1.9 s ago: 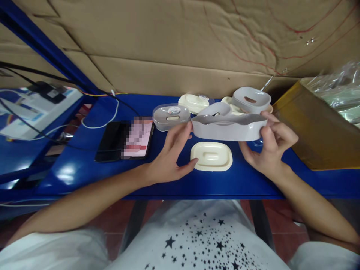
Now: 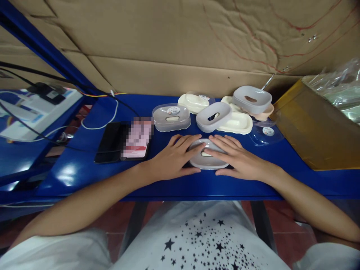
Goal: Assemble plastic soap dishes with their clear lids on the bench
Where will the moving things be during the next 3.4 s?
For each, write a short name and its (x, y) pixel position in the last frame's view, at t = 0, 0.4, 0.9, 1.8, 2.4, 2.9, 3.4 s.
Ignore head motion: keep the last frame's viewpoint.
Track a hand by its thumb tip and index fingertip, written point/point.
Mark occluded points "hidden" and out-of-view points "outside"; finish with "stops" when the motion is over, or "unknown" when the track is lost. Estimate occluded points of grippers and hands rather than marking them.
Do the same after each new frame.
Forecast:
grey slotted soap dish tray: (208, 154) (189, 144) (174, 139) stops
cream soap dish base: (235, 122) (235, 122) (233, 138) (211, 161) (213, 157) (214, 161) (214, 167)
grey slotted soap dish tray: (213, 117) (213, 117) (213, 117) (213, 117) (225, 139) (217, 153) (220, 161)
left hand: (200, 170)/(208, 147) (194, 159)/(189, 145) (186, 150)/(192, 140) (200, 176)/(207, 160) (200, 166)/(201, 142) (202, 172)/(207, 146) (201, 176)/(208, 148)
right hand: (217, 171)/(204, 150) (231, 140)/(226, 124) (236, 149)/(232, 145) (223, 142)/(219, 120) (232, 153)/(228, 147) (226, 170)/(219, 167) (231, 177)/(227, 176)

